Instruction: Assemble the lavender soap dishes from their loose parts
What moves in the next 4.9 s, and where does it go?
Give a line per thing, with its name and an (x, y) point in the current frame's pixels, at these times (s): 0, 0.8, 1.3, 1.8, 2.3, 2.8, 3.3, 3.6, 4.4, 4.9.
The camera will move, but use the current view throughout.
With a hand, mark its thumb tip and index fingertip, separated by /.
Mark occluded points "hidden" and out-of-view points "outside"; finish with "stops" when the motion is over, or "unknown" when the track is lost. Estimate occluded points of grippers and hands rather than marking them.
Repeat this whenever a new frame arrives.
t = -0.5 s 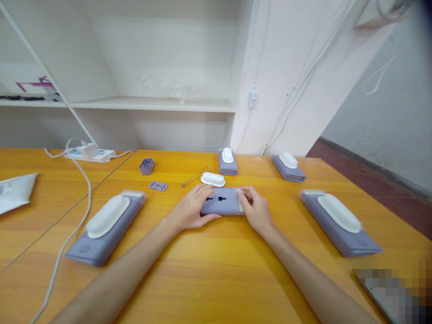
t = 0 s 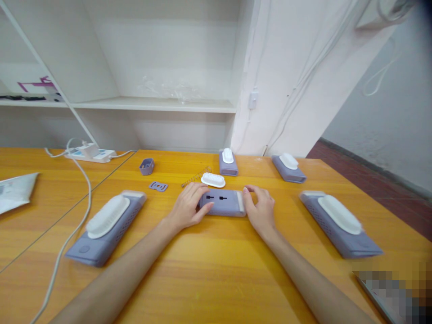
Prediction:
white oval brush insert: (213, 180) (213, 180) (213, 180) (214, 180) (215, 184) (211, 184) (215, 196) stops
left hand: (211, 205)/(212, 193) (198, 189)/(194, 196) (206, 185)/(206, 181) (214, 181)/(216, 173) (213, 186)/(215, 182) (207, 192)/(211, 178) (209, 204)/(214, 185) (211, 203)/(214, 178) (208, 200)/(202, 186) (214, 210)/(204, 192)
right hand: (246, 191)/(245, 189) (229, 206)/(229, 194) (224, 210)/(225, 194) (225, 210)/(226, 194) (224, 212)/(225, 195) (224, 210)/(226, 193) (224, 210)/(228, 191) stops

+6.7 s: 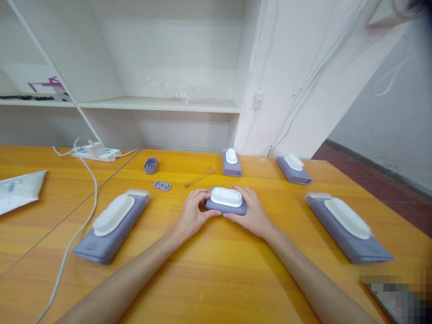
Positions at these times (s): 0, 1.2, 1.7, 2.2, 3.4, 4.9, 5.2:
lavender soap dish body: (227, 205) (232, 188) stops
white oval brush insert: (226, 196) (231, 180) stops
metal coil spring: (200, 177) (202, 175) (241, 208) (258, 202) (254, 196) (254, 207) (255, 207)
flat slotted lavender plate: (162, 185) (162, 185) (162, 185) (191, 188) (217, 201) (226, 197) (225, 200)
left hand: (220, 213)/(213, 198) (192, 189)/(196, 186) (218, 225)/(224, 216) (203, 197)/(198, 195) (214, 206)/(221, 200) (228, 205)/(228, 192) (228, 204)/(228, 192)
right hand: (227, 214)/(233, 187) (240, 196)/(245, 193) (242, 198)/(242, 191) (242, 198)/(242, 196) (239, 197)/(241, 197) (230, 204)/(231, 200) (231, 203)/(231, 198)

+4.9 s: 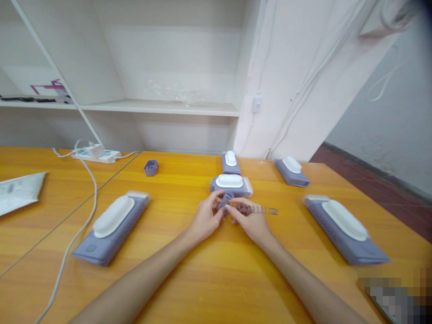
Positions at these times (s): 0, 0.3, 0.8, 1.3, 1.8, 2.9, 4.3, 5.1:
metal coil spring: (253, 209) (254, 208) (253, 214) (251, 217) (252, 217) (250, 220) (253, 214) (255, 211)
left hand: (227, 207)/(227, 193) (227, 206)/(228, 194) (225, 205)/(227, 195) (227, 203)/(228, 200) (227, 205)/(229, 199) (227, 204)/(227, 208) stops

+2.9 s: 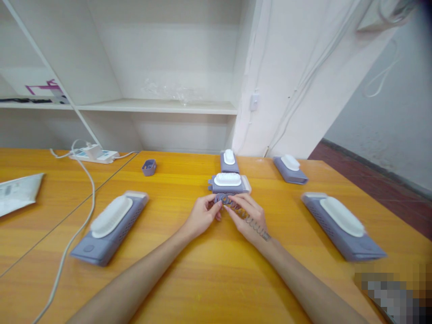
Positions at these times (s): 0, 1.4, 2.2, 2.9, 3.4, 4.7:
metal coil spring: (247, 218) (251, 212) (252, 209) (251, 210) (242, 213) (242, 206)

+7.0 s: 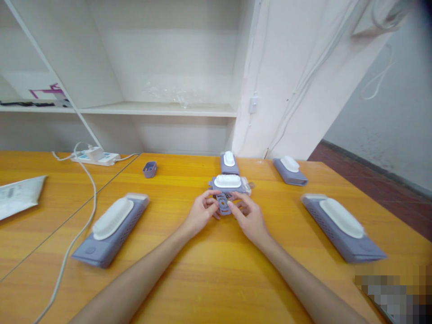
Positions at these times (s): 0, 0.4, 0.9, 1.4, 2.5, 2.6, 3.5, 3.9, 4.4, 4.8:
metal coil spring: (238, 194) (230, 184) (239, 191) (246, 188) (236, 205) (234, 207) (252, 193) (254, 194) (245, 195) (239, 197)
flat slotted lavender plate: (223, 203) (215, 201) (216, 193) (268, 189) (232, 222) (213, 226) (264, 179) (269, 180) (256, 181) (247, 183)
hollow lavender end cap: (150, 169) (150, 169) (150, 169) (150, 169) (156, 168) (160, 169) (217, 208) (231, 209) stops
left hand: (223, 203)/(221, 195) (215, 201)/(213, 192) (211, 192)/(207, 184) (181, 181)/(174, 174) (172, 175)/(163, 170) (172, 176)/(167, 171) (216, 216)/(223, 216) (229, 217)/(232, 205) (231, 221)/(231, 199) (232, 221)/(232, 198)
right hand: (230, 205)/(230, 195) (241, 208)/(231, 203) (240, 205)/(232, 188) (244, 203)/(237, 183) (237, 216)/(226, 204) (240, 215)/(237, 195) (243, 195)/(243, 192) (247, 193)/(247, 190) (239, 199)/(239, 195) (235, 202)/(235, 198)

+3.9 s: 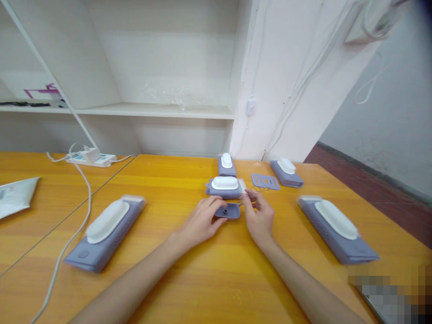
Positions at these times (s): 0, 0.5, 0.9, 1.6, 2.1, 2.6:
metal coil spring: (250, 196) (242, 197) (236, 199) (235, 200) (232, 205) (236, 200)
flat slotted lavender plate: (265, 182) (253, 184) (244, 185) (241, 187) (236, 193) (243, 187)
right hand: (244, 196)/(244, 192) (236, 201)/(236, 197) (232, 204)/(232, 201) (229, 206)/(230, 204) (226, 207)/(229, 208) (229, 206)/(231, 201)

